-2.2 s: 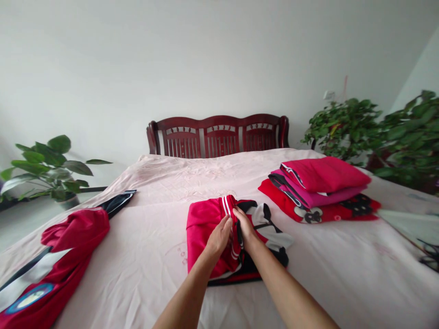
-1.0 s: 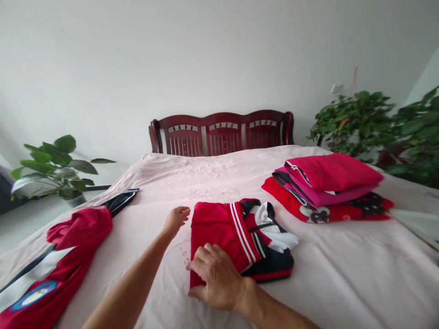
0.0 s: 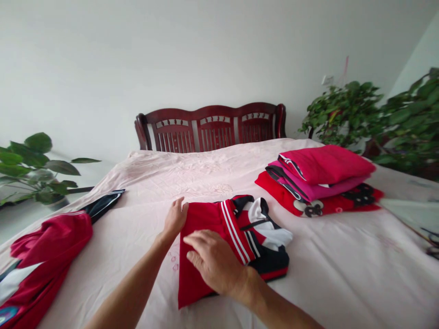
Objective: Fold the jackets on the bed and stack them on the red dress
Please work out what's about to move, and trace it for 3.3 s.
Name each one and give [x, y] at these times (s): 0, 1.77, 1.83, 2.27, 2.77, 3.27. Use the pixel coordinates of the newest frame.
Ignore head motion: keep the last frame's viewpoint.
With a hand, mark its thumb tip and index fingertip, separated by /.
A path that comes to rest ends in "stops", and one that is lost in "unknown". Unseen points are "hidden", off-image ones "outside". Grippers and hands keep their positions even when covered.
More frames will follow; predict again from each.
red, navy and white track jacket: [230, 245] [223, 258] [225, 260] [225, 269] [227, 269] [232, 273]
left hand: [188, 206]/[187, 202] [257, 267]/[247, 239] [266, 282]/[256, 250] outside/[287, 291] [212, 262]/[210, 239] [217, 248]/[216, 242]
right hand: [188, 255]/[185, 244] [240, 213]/[235, 210] [250, 210]/[242, 205] [201, 233]/[198, 216] [207, 228]/[207, 212] [230, 239]/[227, 224]

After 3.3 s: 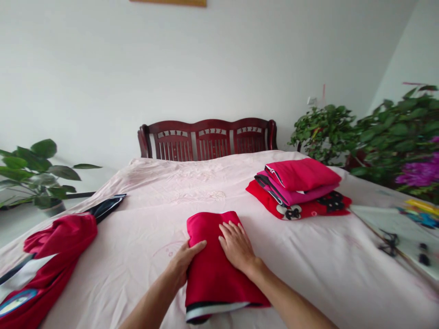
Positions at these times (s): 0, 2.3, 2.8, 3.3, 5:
red, navy and white track jacket: [219, 260] hidden [303, 167] [297, 169] [297, 169]

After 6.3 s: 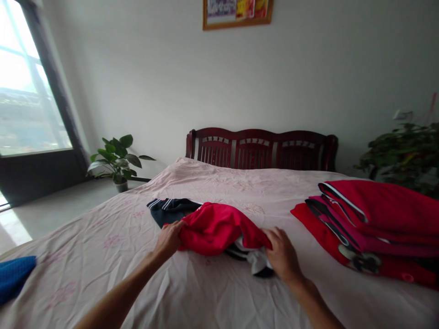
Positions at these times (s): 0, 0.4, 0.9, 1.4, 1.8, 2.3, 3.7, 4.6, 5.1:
red track jacket with blue badge: [214, 231] [225, 248] [228, 258] [232, 264] [229, 272] [233, 276] [230, 265] [235, 260] [233, 264]
left hand: [180, 237]/[190, 228] [193, 252]/[198, 245] [184, 259]/[195, 254] [180, 276]/[192, 249] [170, 271]/[184, 253] [202, 267]/[212, 259] [179, 232]/[173, 232] [191, 214]/[187, 211] unknown
right hand: [271, 245]/[258, 231] [296, 238]/[282, 229] [277, 275]/[260, 262] [250, 233]/[249, 226] [259, 303]/[237, 288] [216, 225]/[219, 225] [252, 231]/[253, 232] [324, 217]/[331, 218] [289, 231]/[291, 231]

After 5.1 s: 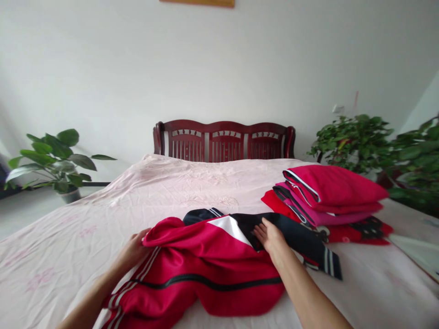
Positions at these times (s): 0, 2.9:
red track jacket with blue badge: [209, 263] [184, 236]
right hand: [260, 219]/[261, 218] [245, 225]/[245, 217]

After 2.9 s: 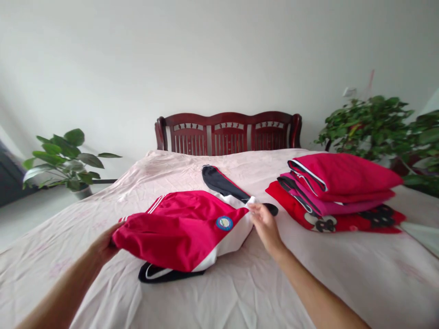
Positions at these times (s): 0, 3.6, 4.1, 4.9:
red track jacket with blue badge: [189, 228] [191, 242] [196, 247] [199, 241]
right hand: [248, 216]/[249, 209] [258, 212]/[257, 215] [279, 217]/[274, 217] [255, 198]/[258, 197]

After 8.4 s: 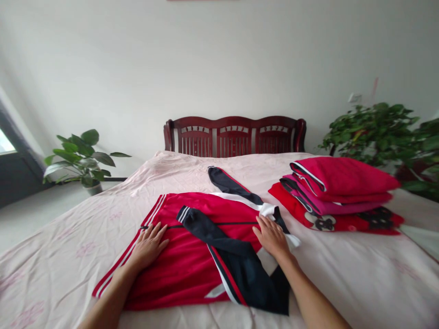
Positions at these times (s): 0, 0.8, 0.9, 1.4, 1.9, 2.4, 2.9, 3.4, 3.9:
left hand: [166, 240]/[166, 226] [155, 247]/[156, 231] stops

